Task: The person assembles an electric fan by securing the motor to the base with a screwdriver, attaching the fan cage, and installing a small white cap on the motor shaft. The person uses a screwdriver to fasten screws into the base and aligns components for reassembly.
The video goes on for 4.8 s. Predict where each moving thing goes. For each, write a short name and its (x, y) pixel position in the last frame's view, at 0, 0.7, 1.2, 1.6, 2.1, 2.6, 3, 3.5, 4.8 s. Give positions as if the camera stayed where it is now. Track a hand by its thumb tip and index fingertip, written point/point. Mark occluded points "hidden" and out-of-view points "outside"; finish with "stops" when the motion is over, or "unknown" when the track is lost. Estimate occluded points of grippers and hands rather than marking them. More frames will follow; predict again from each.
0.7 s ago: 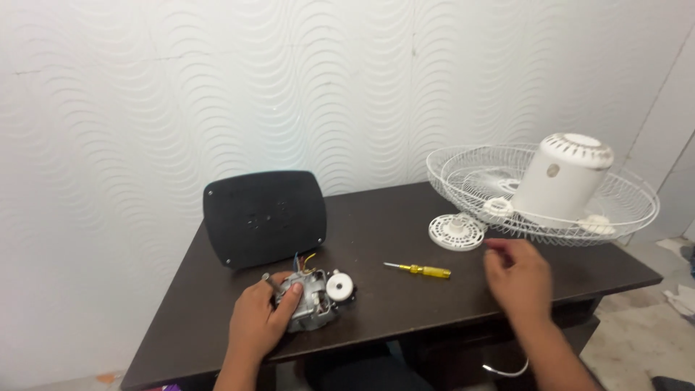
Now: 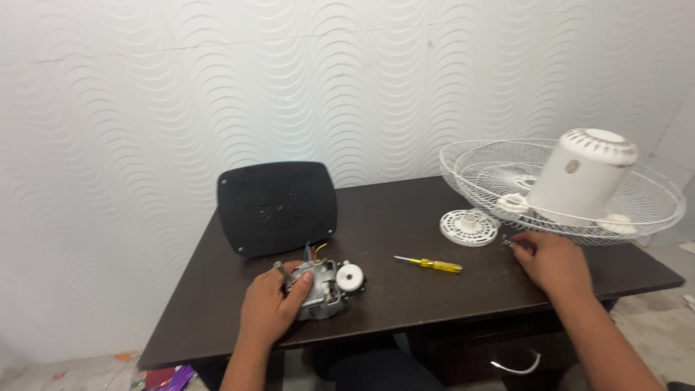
small metal screw: (513, 244) hidden hidden (352, 277) (351, 280) (351, 280) (352, 279) (353, 278) (359, 276)
right hand: (515, 250)/(518, 239) (511, 239)/(511, 236) (463, 265)/(467, 259) (358, 280)/(353, 266) (360, 287)/(353, 276) (353, 291)/(352, 277) (356, 295)/(355, 284) (358, 283)/(358, 273) (361, 270)/(363, 273)

